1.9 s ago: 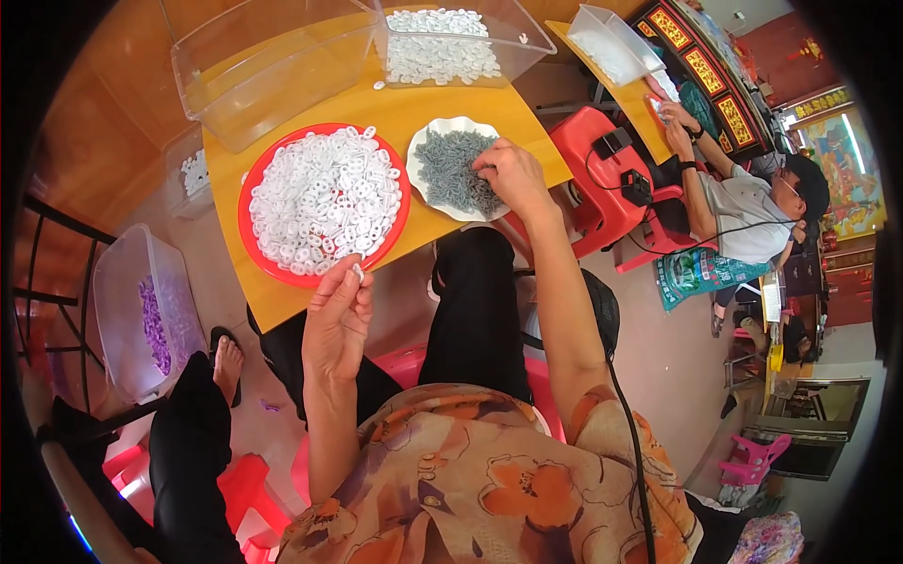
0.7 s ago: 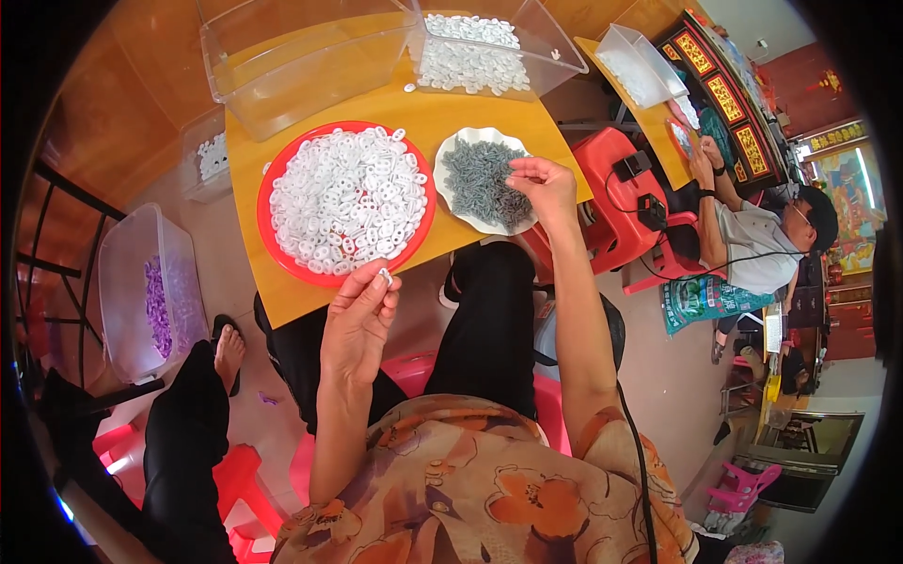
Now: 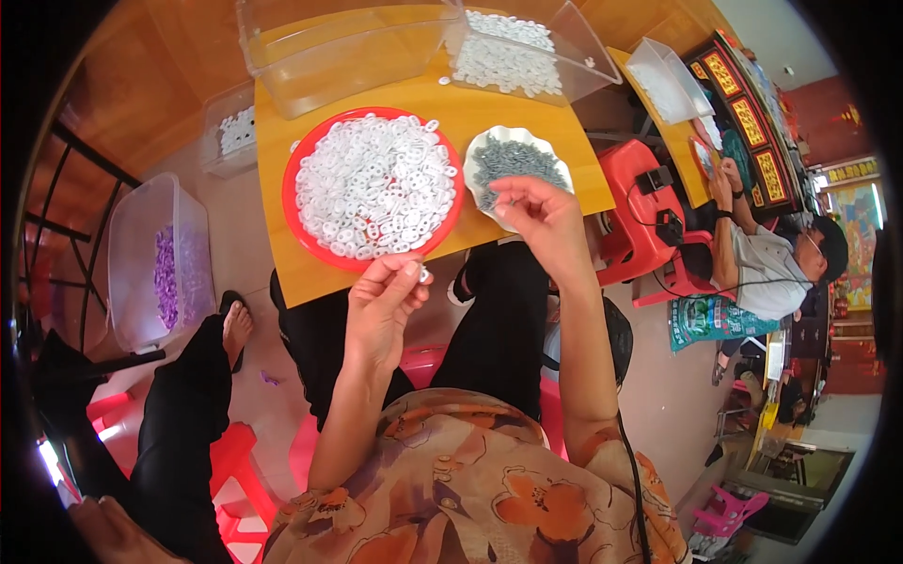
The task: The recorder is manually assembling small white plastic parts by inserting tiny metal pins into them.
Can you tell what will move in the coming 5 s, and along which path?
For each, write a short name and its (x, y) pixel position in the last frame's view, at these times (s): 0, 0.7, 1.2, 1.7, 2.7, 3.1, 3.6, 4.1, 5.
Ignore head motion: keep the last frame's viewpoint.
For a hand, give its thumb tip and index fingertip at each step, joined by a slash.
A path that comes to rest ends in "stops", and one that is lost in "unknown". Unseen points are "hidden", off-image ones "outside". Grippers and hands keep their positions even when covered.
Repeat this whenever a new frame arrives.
small white plastic insert: (423, 275) (427, 280) (435, 296) (438, 291) (442, 285) (436, 287) (441, 301) (444, 288) (436, 278)
tiny metal pin: (490, 189) (427, 268) (436, 283) (444, 277) (448, 275) (443, 274) (449, 286) hidden hidden
left hand: (407, 277)/(414, 266) (421, 281)/(425, 273) (427, 293)/(441, 297) (433, 291)/(440, 292) (436, 292)/(433, 284) (433, 290)/(435, 286) (437, 295)/(441, 297) (435, 287)/(444, 285) (425, 282)/(433, 274)
right hand: (502, 221)/(494, 199) (437, 275)/(424, 258) (454, 293)/(442, 283) (458, 276)/(453, 283) (460, 282)/(451, 291) (459, 285)/(455, 277) (468, 293)/(461, 284) (552, 205)/(554, 199) (514, 190)/(520, 189)

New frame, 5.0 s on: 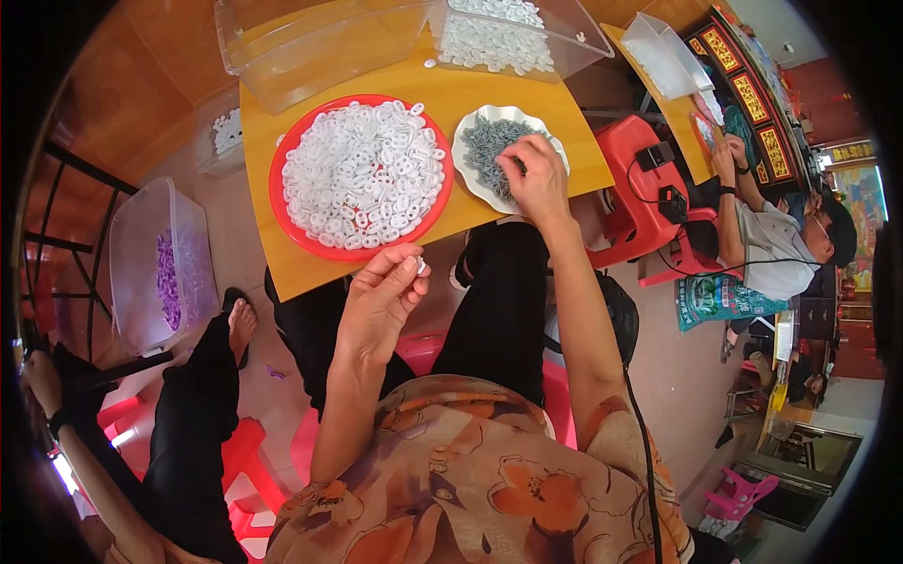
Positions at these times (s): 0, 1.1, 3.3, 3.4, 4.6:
small white plastic insert: (420, 265) (422, 265) (418, 270) (423, 268) (430, 234)
tiny metal pin: hidden (523, 149) (426, 273) (429, 275) hidden
left hand: (410, 270)/(418, 261) (410, 274)/(416, 259) (418, 281)/(405, 261) (419, 281)/(407, 259) (394, 277)/(393, 261)
right hand: (503, 170)/(510, 169) (528, 164)/(523, 161) (438, 279)/(431, 250) (445, 278)/(439, 245) (785, 477)/(793, 468)

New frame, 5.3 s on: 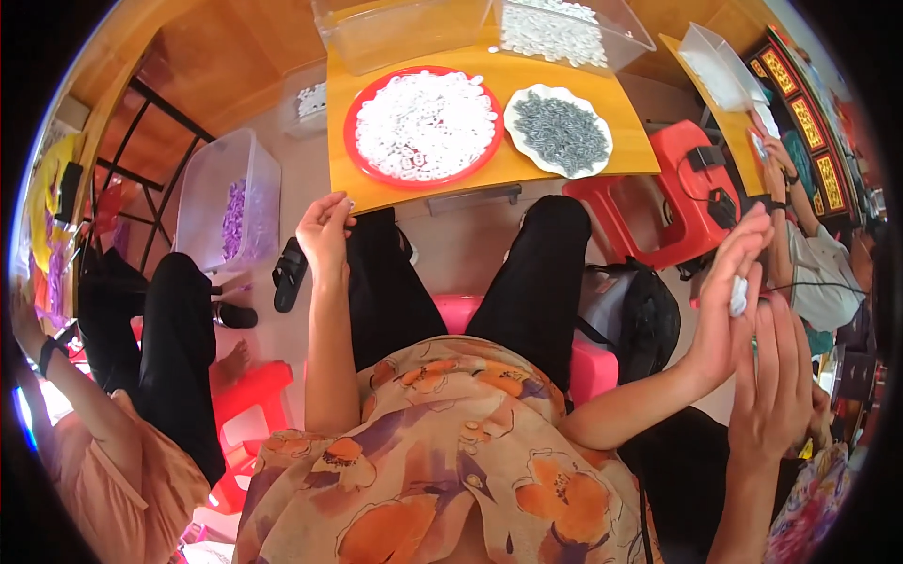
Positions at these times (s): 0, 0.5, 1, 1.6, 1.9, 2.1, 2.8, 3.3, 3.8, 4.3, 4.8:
small white plastic insert: (348, 206) (355, 187) stops
handful of white plastic parts: (738, 296) (531, 192) (402, 198) (399, 195) (398, 194) (403, 202) hidden hidden (436, 208) hidden hidden
white oval plastic part: hidden hidden hidden hidden (393, 211) (406, 198) (433, 178) (427, 172) (460, 190) (437, 181) (429, 184)
left hand: (351, 210)/(346, 204) (339, 184)/(350, 177) (374, 169)/(418, 143) unknown
right hand: (753, 270)/(761, 235) (556, 153)/(512, 126) (432, 154)/(404, 147) (409, 225)/(405, 203) (408, 226)/(403, 211) (417, 201)/(418, 198) (444, 179)/(447, 175) (454, 186)/(438, 188) (459, 193)/(436, 196) (444, 192)/(444, 194) (439, 189)/(436, 200)

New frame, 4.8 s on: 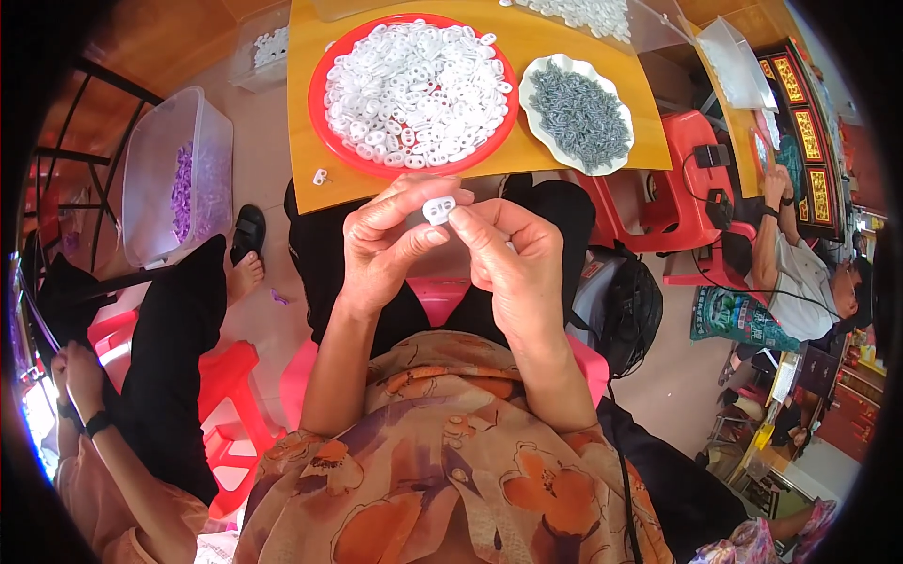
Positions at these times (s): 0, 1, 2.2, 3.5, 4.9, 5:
white oval plastic part: (439, 210) (400, 196) (422, 205) (437, 204) (308, 147) (308, 147)
left hand: (446, 242)/(451, 194) (393, 217)/(424, 196) (421, 225)/(447, 207) (430, 222)/(461, 204) (466, 249)/(472, 226) (473, 255)/(482, 231)
right hand: (458, 223)/(449, 235) (490, 212)/(460, 230) (440, 221)/(429, 221) (468, 215)/(444, 218) (511, 180)/(436, 185) (517, 180)/(439, 184)

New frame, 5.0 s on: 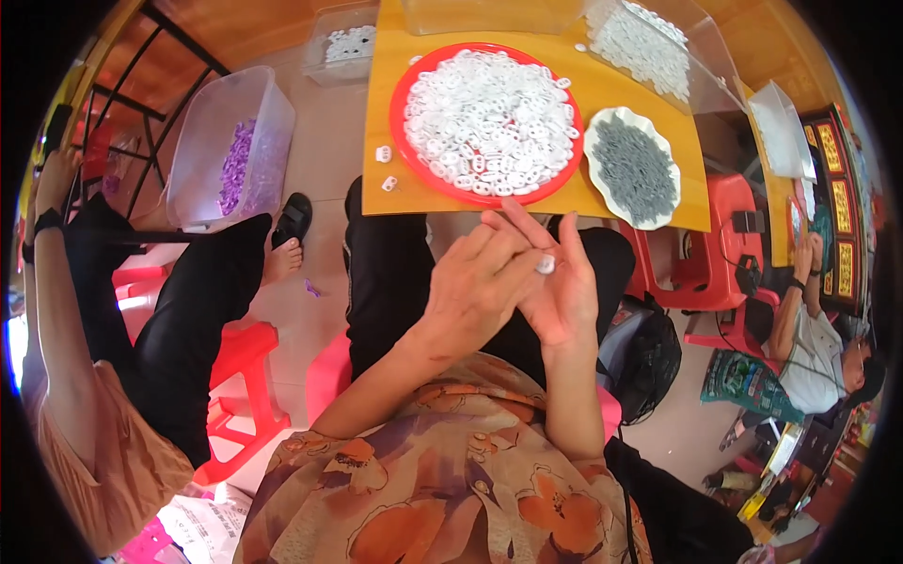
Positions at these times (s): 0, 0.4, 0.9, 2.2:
white oval plastic part: (545, 264) (539, 251) (517, 239) (505, 239)
left hand: (527, 285)/(540, 265) (528, 271)/(533, 255) (506, 250)/(515, 238) (494, 257)/(524, 245)
right hand: (576, 224)/(505, 214) (576, 220)/(500, 209) (539, 240)/(513, 275) (523, 257)/(506, 257)

